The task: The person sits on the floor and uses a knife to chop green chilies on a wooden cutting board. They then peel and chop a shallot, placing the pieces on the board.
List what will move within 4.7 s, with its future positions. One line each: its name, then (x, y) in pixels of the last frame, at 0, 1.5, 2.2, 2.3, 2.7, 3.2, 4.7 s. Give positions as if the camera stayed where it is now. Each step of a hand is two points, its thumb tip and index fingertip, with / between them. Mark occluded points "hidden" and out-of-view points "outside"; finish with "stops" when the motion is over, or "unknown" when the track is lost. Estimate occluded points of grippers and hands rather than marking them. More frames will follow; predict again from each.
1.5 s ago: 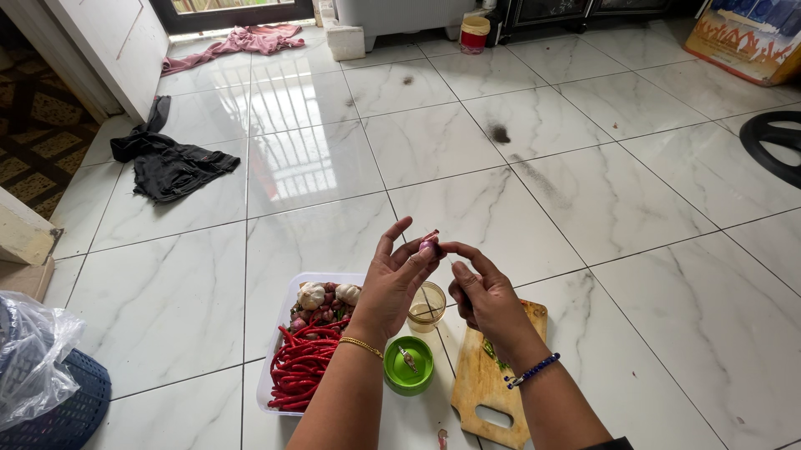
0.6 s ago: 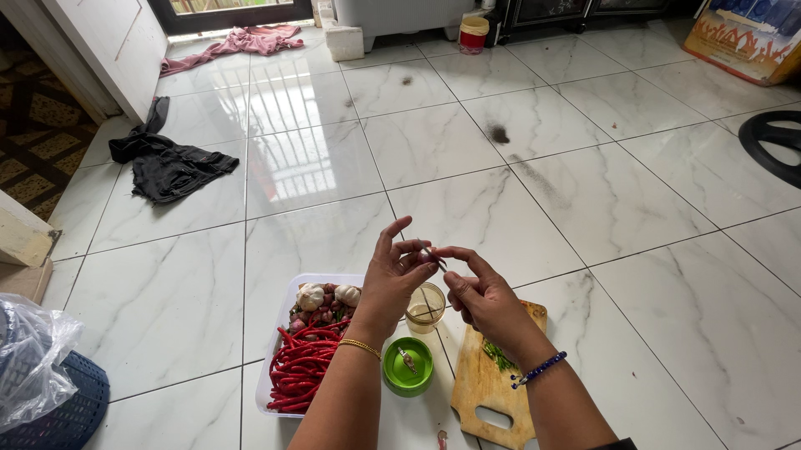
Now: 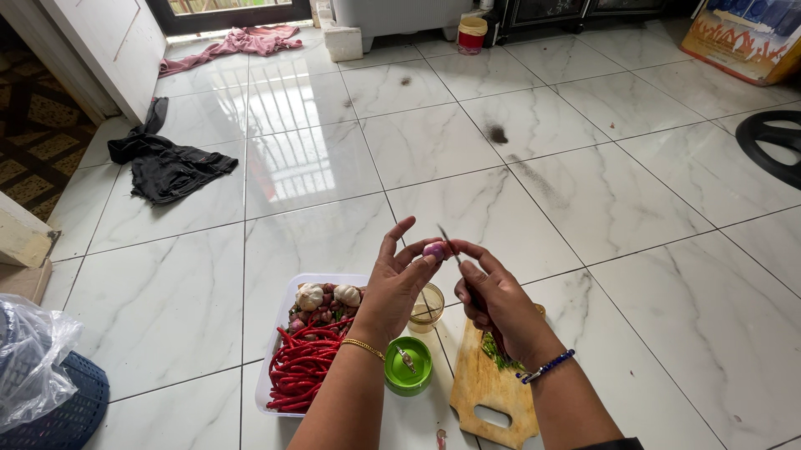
right hand: (464, 263)/(449, 247) (449, 274)/(439, 247) (463, 265)/(446, 248) (464, 263)/(448, 246) (456, 270)/(439, 249) stops

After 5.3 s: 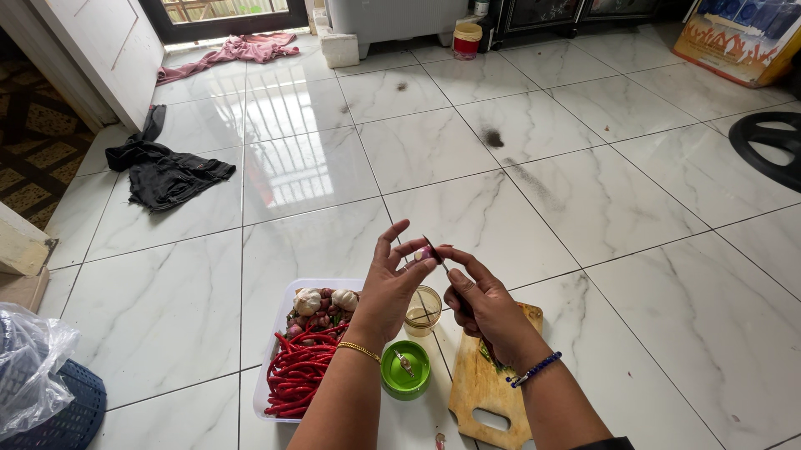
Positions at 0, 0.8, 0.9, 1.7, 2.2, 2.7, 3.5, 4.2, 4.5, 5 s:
small dark-handled knife: (449, 274) (452, 367) (464, 349) (455, 269) (483, 268) (445, 268) (457, 264) (501, 290) (560, 348) (581, 373)
small purple shallot: (424, 255) (418, 245) (416, 245) (431, 260) (431, 253) (430, 249) (442, 257) (497, 306) (496, 362) (490, 375)
left hand: (429, 261)/(407, 224) (410, 250)/(415, 235) (412, 251)/(415, 233) (418, 251)/(436, 250) (420, 251)/(432, 240) (420, 249)/(426, 236) (438, 258)/(442, 248) (488, 299)/(495, 308) (495, 370)/(492, 361) (487, 388)/(485, 374)
right hand: (451, 271)/(434, 254) (453, 368)/(450, 394) (452, 354)/(451, 376) (454, 272)/(441, 254) (465, 282)/(464, 290) (445, 271)/(438, 244) (457, 269)/(455, 255) (505, 291)/(498, 286) (560, 347)/(561, 340) (583, 371)/(583, 366)

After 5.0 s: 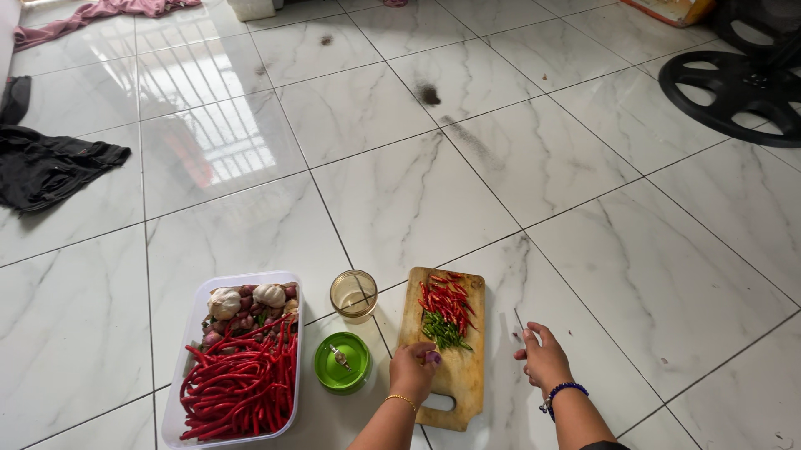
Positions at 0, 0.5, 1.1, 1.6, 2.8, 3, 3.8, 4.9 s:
small dark-handled knife: (524, 334) (487, 293) (456, 270) (394, 256) (383, 235) (376, 238) (366, 233) (359, 228)
small purple shallot: (213, 337) (213, 337) hidden hidden (342, 216) (343, 213) (332, 215) (336, 212)
left hand: (434, 363)/(431, 349) (380, 320)/(386, 308) (218, 335)/(224, 337) (269, 238)/(273, 226) (335, 218)/(346, 200) (334, 220)/(340, 191) (325, 218)/(338, 192) (344, 219)/(348, 186)
right hand: (526, 333)/(526, 326) (488, 284)/(486, 282) (452, 271)/(447, 272) (396, 259)/(387, 243) (394, 234)/(366, 211) (381, 243)/(362, 207) (373, 243)/(350, 208) (356, 245)/(351, 206)

